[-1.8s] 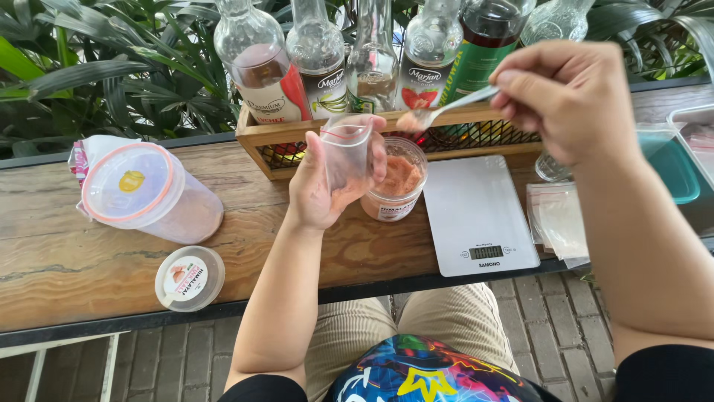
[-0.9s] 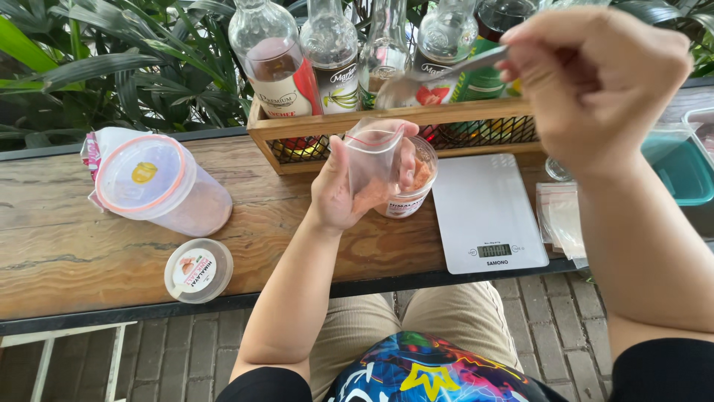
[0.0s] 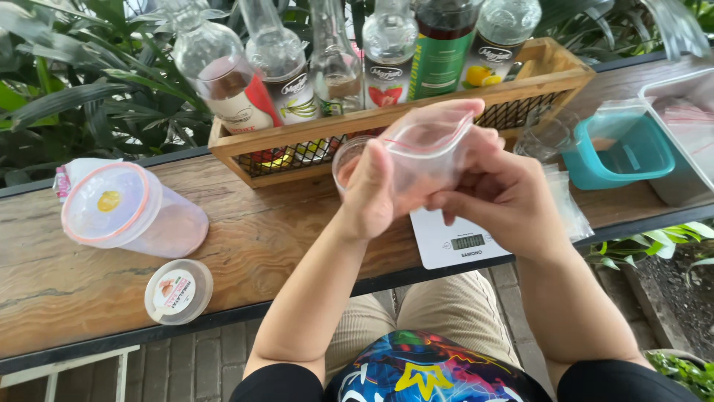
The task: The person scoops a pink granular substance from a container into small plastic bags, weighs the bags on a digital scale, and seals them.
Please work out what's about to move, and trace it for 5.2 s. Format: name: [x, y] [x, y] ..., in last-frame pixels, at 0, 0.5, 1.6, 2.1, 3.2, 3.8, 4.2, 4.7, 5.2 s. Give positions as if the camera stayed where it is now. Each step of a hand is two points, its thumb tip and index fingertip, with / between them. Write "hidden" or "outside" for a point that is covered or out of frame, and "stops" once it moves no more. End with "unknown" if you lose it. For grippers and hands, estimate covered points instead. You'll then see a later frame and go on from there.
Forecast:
small clear zip bag: [424, 162] [505, 168] [456, 181] [456, 181] [454, 185] [490, 209] [484, 211] [482, 229] [494, 225]
left hand: [379, 163]/[461, 116] [497, 196]/[493, 193] [437, 216]/[431, 207] [400, 237]/[394, 250] [400, 245]/[398, 247] [472, 187]/[471, 186] [471, 199]/[469, 207] [476, 207]/[479, 216] [486, 208]/[485, 218]
right hand: [434, 206]/[445, 191] [499, 197]/[510, 196] [498, 187]/[506, 189] [531, 198]/[536, 213] [461, 161]/[452, 146] [499, 178]/[506, 166] [502, 187]/[508, 197] [480, 206]/[485, 214] [505, 202]/[515, 210]

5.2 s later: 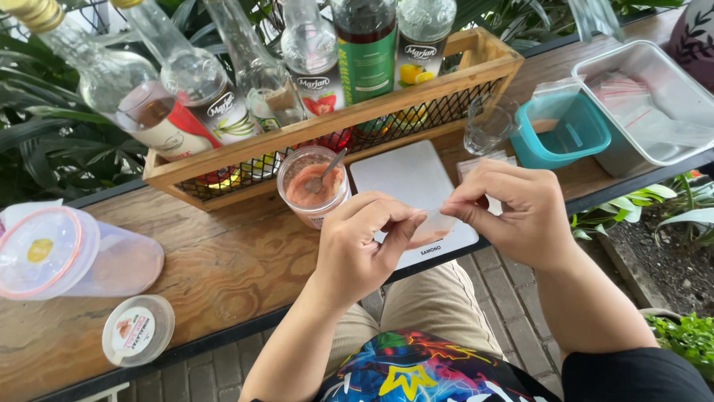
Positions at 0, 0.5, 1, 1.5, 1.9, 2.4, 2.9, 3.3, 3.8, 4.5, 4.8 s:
small clear zip bag: [431, 227] [590, 121] [584, 100] [555, 115] [585, 93] [550, 111] stops
small clear zip bag: hidden hidden hidden hidden hidden hidden [497, 196] [497, 196] [497, 196] [504, 200] [461, 186]
left hand: [420, 211]/[421, 220] [571, 114]/[559, 127] [563, 91]/[554, 103] [525, 98]/[535, 104] [556, 85]/[566, 79] [383, 258]/[378, 253] [345, 265]/[344, 264] [346, 265]/[346, 265] [344, 264]/[345, 265] [342, 264]/[343, 265] [386, 266]/[395, 243]
right hand: [440, 201]/[450, 209] [612, 93]/[620, 100] [596, 93]/[599, 91] [559, 102]/[567, 95] [574, 96]/[591, 81] [485, 196]/[497, 202] [428, 259]/[438, 260] [509, 238]/[498, 199] [522, 227]/[501, 216] [532, 205]/[524, 199] [468, 228]/[463, 221]

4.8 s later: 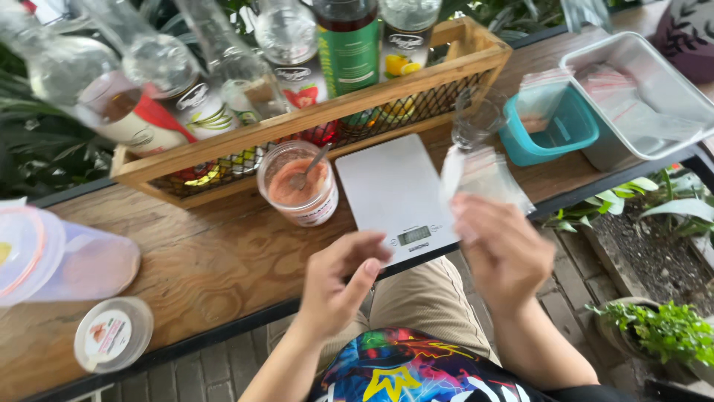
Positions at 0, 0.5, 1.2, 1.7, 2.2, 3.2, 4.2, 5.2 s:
metal spoon: [310, 168] [310, 168] [310, 168] [310, 168] [310, 168] [299, 161] [317, 150] [310, 62]
small clear zip bag: [453, 179] [343, 243] [326, 263] [322, 270] [301, 257] [242, 240] [234, 232] [220, 164]
left hand: [376, 262]/[384, 238] [351, 225]/[361, 223] [359, 283]/[351, 219] [336, 280]/[346, 256] [306, 256]/[332, 218] [196, 240]/[268, 203] [178, 223]/[259, 189] [177, 151]/[243, 119]
right hand: [460, 222]/[454, 215] [354, 259]/[351, 250] [334, 261]/[340, 269] [333, 283]/[346, 285] [317, 267]/[326, 260] [294, 144]/[298, 146] [329, 129]/[316, 122] [336, 21]/[325, 30]

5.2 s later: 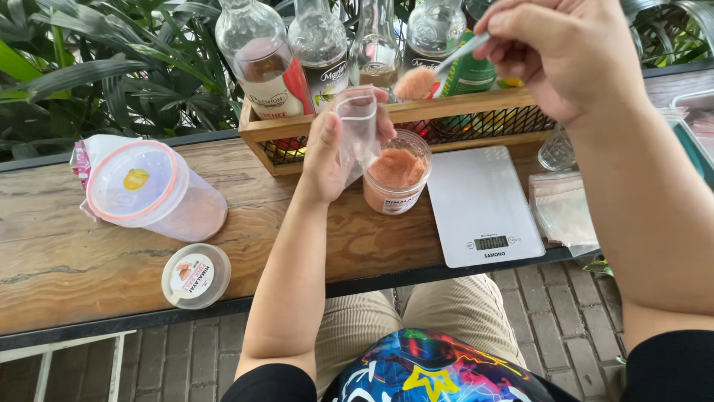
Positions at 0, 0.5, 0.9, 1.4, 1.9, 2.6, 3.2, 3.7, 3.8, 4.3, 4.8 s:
metal spoon: [455, 57] [396, 86] [383, 124] [457, 75] [398, 149] [419, 144] [454, 76] [378, 91] [368, 108] [364, 125] [387, 145]
small clear zip bag: [356, 136] [371, 148] [374, 156] [324, 147] [327, 142] [334, 146] [344, 151] [349, 153] [350, 153] [349, 158] [339, 152]
left hand: [336, 116]/[385, 99] [347, 126]/[402, 113] [342, 127]/[413, 125] [294, 132]/[350, 111] [286, 122]/[353, 98] [292, 117]/[366, 99] [314, 119]/[372, 115] [322, 123]/[375, 119] [321, 123]/[368, 118] [317, 130]/[383, 125] [305, 123]/[371, 113]
right hand: [496, 23]/[484, 30] [410, 56]/[405, 66] [394, 92]/[382, 112] [494, 39]/[484, 44] [409, 141]/[401, 138] [440, 121]/[432, 117] [493, 38]/[486, 41] [393, 54]/[405, 62] [375, 74]/[373, 81] [373, 90]/[367, 103] unknown

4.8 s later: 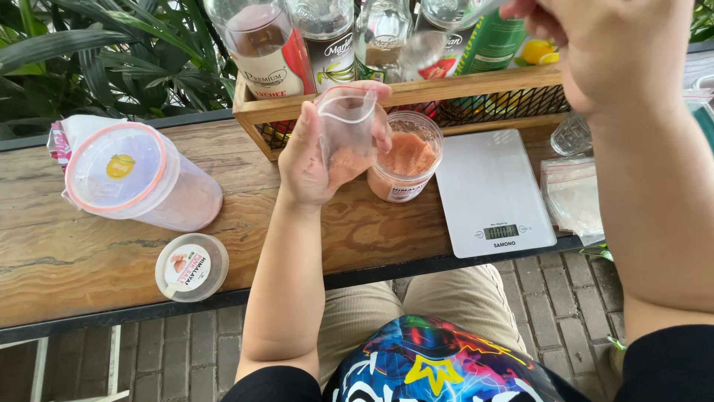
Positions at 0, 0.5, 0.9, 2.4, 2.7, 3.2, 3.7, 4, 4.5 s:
metal spoon: [398, 130] [413, 144] [435, 127] [466, 47] [425, 133] [425, 137] [424, 141] stops
small clear zip bag: [347, 138] [343, 134] [350, 134] [348, 140] [346, 140] [429, 153] [490, 142] [515, 161] [546, 183]
left hand: [309, 105]/[383, 94] [298, 100]/[378, 81] [312, 101]/[381, 92] [309, 114]/[388, 95] [299, 111]/[382, 87] [379, 151]/[499, 72] [484, 179]/[475, 172] [515, 181]/[508, 178] [529, 192]/[531, 195]

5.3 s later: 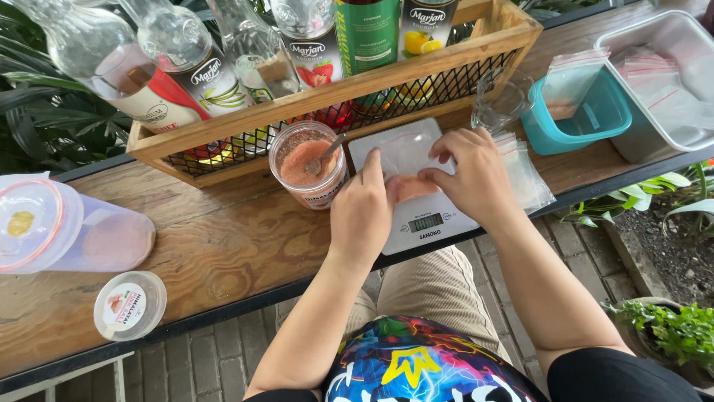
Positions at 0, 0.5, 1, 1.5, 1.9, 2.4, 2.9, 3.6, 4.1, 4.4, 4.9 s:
small clear zip bag: [408, 168] [405, 168] [405, 168] [404, 170] [408, 172] [404, 188] [386, 205] [391, 209] [398, 201] [398, 197] [413, 200]
left hand: [391, 181]/[374, 155] [322, 254]/[325, 247] [319, 251]/[322, 248] [318, 255]/[322, 250] [317, 256]/[321, 253] [394, 218]/[372, 178] [370, 194]/[368, 193] [370, 205]/[366, 209] [381, 191]/[379, 197] [392, 192]/[389, 206] [400, 184]/[406, 196]
right hand: [425, 171]/[438, 157] [502, 194]/[514, 205] [496, 194]/[507, 209] [413, 150]/[408, 138] [405, 148]/[400, 136] [413, 175]/[408, 153] [416, 187]/[423, 181] [412, 188]/[420, 193] [396, 187]/[408, 186] [392, 191]/[403, 194] [429, 179]/[439, 185]

